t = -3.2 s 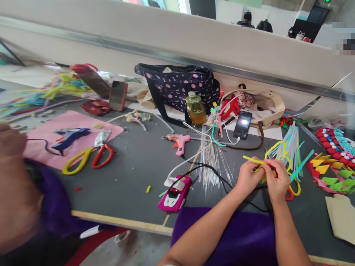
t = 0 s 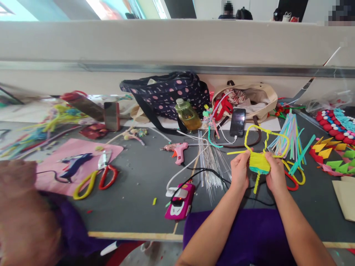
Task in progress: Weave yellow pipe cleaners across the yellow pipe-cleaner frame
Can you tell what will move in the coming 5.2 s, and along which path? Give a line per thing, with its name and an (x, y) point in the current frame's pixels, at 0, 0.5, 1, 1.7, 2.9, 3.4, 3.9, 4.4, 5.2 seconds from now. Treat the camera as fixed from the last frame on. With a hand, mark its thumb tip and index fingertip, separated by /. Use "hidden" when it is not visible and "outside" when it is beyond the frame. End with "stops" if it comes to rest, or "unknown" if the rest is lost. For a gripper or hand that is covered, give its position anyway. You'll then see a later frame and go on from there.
yellow pipe-cleaner frame with woven yellow and teal band: (262, 154) (260, 153) (263, 154) (262, 154) (263, 156) (261, 157) (265, 156) (264, 152) (270, 159)
left hand: (251, 151)/(254, 151) (248, 150)/(249, 152) (251, 152)/(250, 153) (250, 152)/(250, 153) (251, 152)/(250, 154) (252, 153)/(251, 154) (258, 157)/(255, 156) (253, 154)/(250, 154) (260, 160)/(256, 159)
right hand: (265, 154)/(262, 155) (258, 159)/(258, 155) (260, 158)/(262, 156) (261, 158)/(262, 156) (260, 159)/(260, 159) (260, 159)/(262, 159) (263, 157)/(265, 157) (287, 152)/(274, 153) unknown

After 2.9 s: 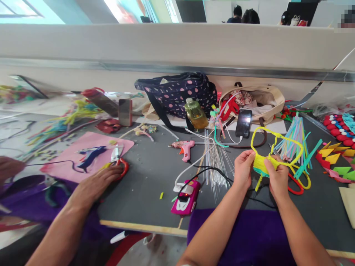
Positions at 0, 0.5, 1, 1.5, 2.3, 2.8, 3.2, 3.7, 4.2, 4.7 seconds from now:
yellow pipe-cleaner frame with woven yellow and teal band: (268, 157) (267, 158) (271, 157) (270, 153) (275, 161) (271, 155) (267, 153) (273, 156) (269, 153) (269, 156)
left hand: (257, 153)/(255, 155) (258, 154)/(256, 154) (264, 158)/(261, 157) (259, 155)/(256, 155) (266, 161)/(262, 159) (262, 157)/(259, 158) (261, 157)/(259, 160) (268, 161)/(265, 163) (262, 156)/(259, 159) (265, 156)/(265, 160)
right hand: (265, 160)/(266, 161) (266, 160)/(267, 160) (269, 158)/(271, 159) (293, 155)/(280, 155) unknown

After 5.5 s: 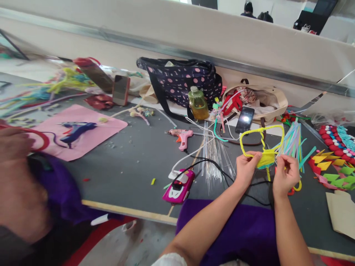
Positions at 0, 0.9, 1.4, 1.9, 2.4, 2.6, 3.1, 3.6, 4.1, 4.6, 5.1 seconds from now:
left hand: (262, 154)/(261, 156) (266, 156)/(264, 155) (265, 157)/(264, 158) (265, 156)/(263, 160) (267, 161)/(266, 159) (264, 158)/(264, 156) (268, 160)/(267, 158) (270, 162)/(269, 160) (267, 157)/(264, 156) stops
right hand: (279, 158)/(280, 156) (271, 158)/(269, 156) (273, 158)/(270, 154) (273, 157)/(271, 156) (276, 158)/(272, 157) (273, 161)/(271, 160) (271, 164)/(270, 163) (274, 162)/(273, 161) (277, 157)/(276, 156) (274, 157)/(273, 158) (272, 155)/(268, 155)

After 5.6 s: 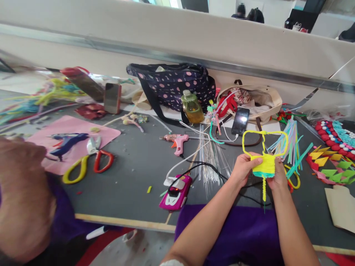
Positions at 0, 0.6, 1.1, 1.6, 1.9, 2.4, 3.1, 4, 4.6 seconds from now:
yellow pipe-cleaner frame with woven yellow and teal band: (265, 156) (265, 158) (268, 159) (268, 161) (269, 161) (271, 167) (264, 158) (265, 162) (265, 164)
left hand: (264, 161)/(261, 159) (266, 166)/(263, 163) (264, 163)/(264, 162) (264, 163)/(264, 163) (264, 161)/(263, 165) (268, 168)/(265, 169) (263, 160)/(261, 162) (265, 163)/(262, 165) (265, 166)/(260, 167)
right hand: (271, 156)/(268, 157) (268, 163)/(268, 162) (267, 160)/(269, 161) (265, 160)/(267, 159) (267, 159)/(266, 159) (265, 163)/(267, 164) (263, 163)/(262, 157) (292, 154)/(285, 156) (291, 157)/(290, 164)

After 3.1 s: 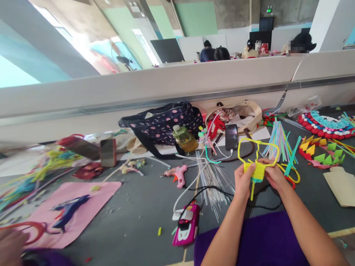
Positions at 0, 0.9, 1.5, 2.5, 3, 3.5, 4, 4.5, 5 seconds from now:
yellow pipe-cleaner frame with woven yellow and teal band: (257, 163) (260, 166) (260, 168) (259, 166) (261, 171) (269, 183) (269, 183) (260, 167) (263, 169)
left hand: (256, 165)/(256, 167) (259, 167)/(258, 170) (260, 170)/(257, 172) (258, 168)/(255, 171) (261, 172)/(259, 176) (267, 184)/(262, 187) (268, 184)/(263, 187) (259, 168)/(258, 172) (264, 171)/(262, 176)
right hand: (258, 167)/(256, 163) (281, 151)/(276, 154) (280, 154)/(282, 160) (276, 153)/(278, 152) (273, 155)/(273, 150) (274, 157)/(267, 153) (274, 156)/(267, 154) (278, 154)/(276, 150) (268, 156)/(267, 153)

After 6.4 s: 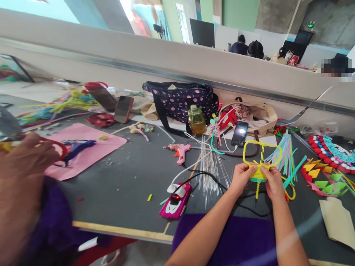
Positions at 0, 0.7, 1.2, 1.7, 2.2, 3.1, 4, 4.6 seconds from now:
yellow pipe-cleaner frame with woven yellow and teal band: (260, 165) (260, 165) (260, 165) (260, 165) (257, 161) (256, 159) (259, 163) (261, 166)
left hand: (259, 167)/(259, 167) (258, 166)/(255, 166) (255, 164)/(256, 163) (257, 165)/(255, 166) (252, 162)/(251, 163) (251, 160)/(249, 161) (254, 164)/(253, 165) (256, 166)/(253, 166)

